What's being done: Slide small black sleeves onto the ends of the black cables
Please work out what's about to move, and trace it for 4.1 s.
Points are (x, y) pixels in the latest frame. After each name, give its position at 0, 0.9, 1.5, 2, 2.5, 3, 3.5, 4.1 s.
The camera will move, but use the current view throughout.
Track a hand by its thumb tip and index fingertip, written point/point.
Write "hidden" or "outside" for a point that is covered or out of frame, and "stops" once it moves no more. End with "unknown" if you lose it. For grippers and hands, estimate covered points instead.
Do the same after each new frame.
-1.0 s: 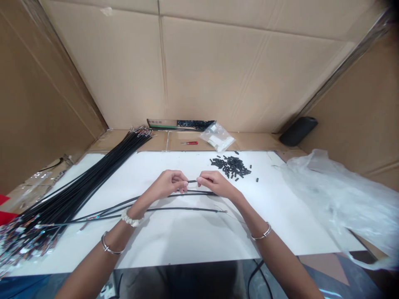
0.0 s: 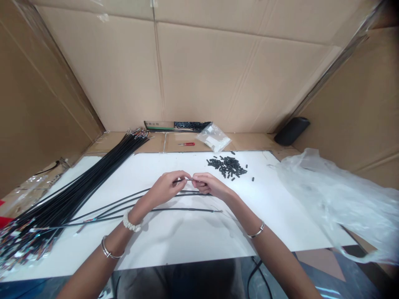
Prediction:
right hand: (193, 177)/(197, 186) (201, 184)/(191, 181) (195, 177)/(195, 176) (193, 177)/(190, 176) stops

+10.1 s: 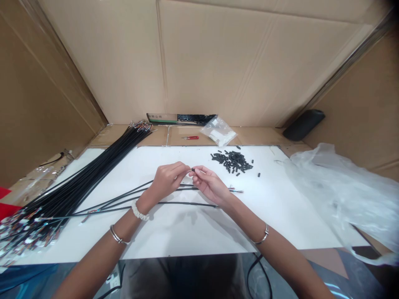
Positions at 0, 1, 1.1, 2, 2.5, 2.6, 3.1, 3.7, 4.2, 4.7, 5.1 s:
small black sleeve: (193, 169) (191, 173) (192, 170) (186, 168) (187, 172) (187, 172) (188, 174) stops
left hand: (186, 172)/(191, 174) (191, 177)/(191, 170) (189, 176)/(190, 171) (182, 171)/(180, 181) (185, 174)/(184, 181) (184, 174)/(183, 181) (186, 176)/(185, 182) (185, 175)/(184, 183) (185, 176)/(185, 182) (186, 177)/(186, 183) (191, 178)/(193, 178)
right hand: (196, 170)/(196, 170) (195, 172)/(194, 174) (197, 171)/(195, 173) (200, 167)/(198, 169) (198, 170)/(197, 174) (197, 170)/(197, 175) (197, 170)/(191, 173) (195, 172)/(191, 175) (196, 175)/(194, 179) stops

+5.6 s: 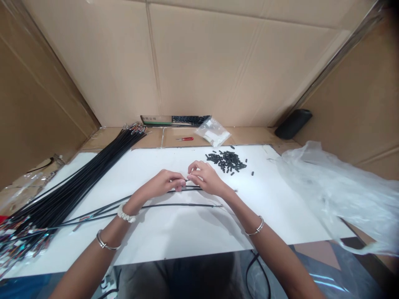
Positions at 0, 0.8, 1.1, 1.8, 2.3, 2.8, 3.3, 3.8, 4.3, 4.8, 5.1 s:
small black sleeve: (184, 183) (188, 192) stops
black cable: hidden hidden hidden hidden (107, 184) (128, 194) (118, 187) (113, 183) (111, 177) stops
left hand: (185, 181)/(183, 189) (138, 156)/(137, 152) (123, 160)/(120, 155) (116, 156)/(118, 153) (149, 155)/(147, 156) (186, 179)/(188, 178) (177, 171)/(179, 173) (186, 175)/(189, 172) (185, 177)/(187, 178) stops
right hand: (190, 176)/(191, 182) (215, 160)/(213, 160) (215, 160)/(214, 161) (211, 158)/(212, 158) (210, 157)/(209, 156) (209, 154)/(213, 164) (200, 164)/(206, 173) (192, 168)/(196, 179) (190, 169)/(195, 181) (192, 172)/(193, 179) (197, 180)/(192, 178)

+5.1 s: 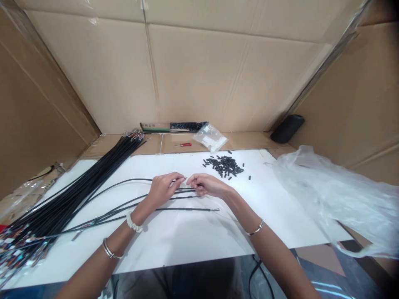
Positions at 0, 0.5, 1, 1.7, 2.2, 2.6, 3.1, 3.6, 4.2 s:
small black sleeve: hidden hidden (191, 176) (187, 179) (185, 179) (184, 179) (181, 181) stops
left hand: (182, 180)/(184, 182) (180, 179)/(183, 182) (181, 179)/(183, 182) (181, 180)/(182, 184) (181, 180)/(182, 185) (182, 180)/(182, 184) (177, 185)/(183, 177) (175, 183)/(176, 189) (177, 182)/(181, 185)
right hand: (194, 185)/(190, 184) (189, 175)/(189, 182) (189, 175)/(193, 175) (188, 176)/(189, 178) (188, 178)/(188, 179) (186, 177)/(186, 179) (183, 181)/(183, 182) (183, 181)/(184, 185) (185, 178)/(185, 185)

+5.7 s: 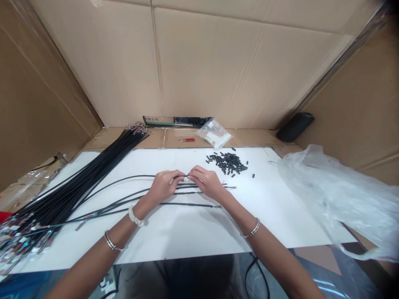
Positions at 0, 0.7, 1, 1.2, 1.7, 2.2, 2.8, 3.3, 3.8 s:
right hand: (190, 177)/(188, 179) (189, 176)/(188, 180) (191, 177)/(190, 181) (190, 176)/(192, 185) (192, 173)/(195, 183) (190, 173)/(195, 183) (191, 175)/(193, 183) (190, 170)/(187, 186) (188, 174)/(190, 183)

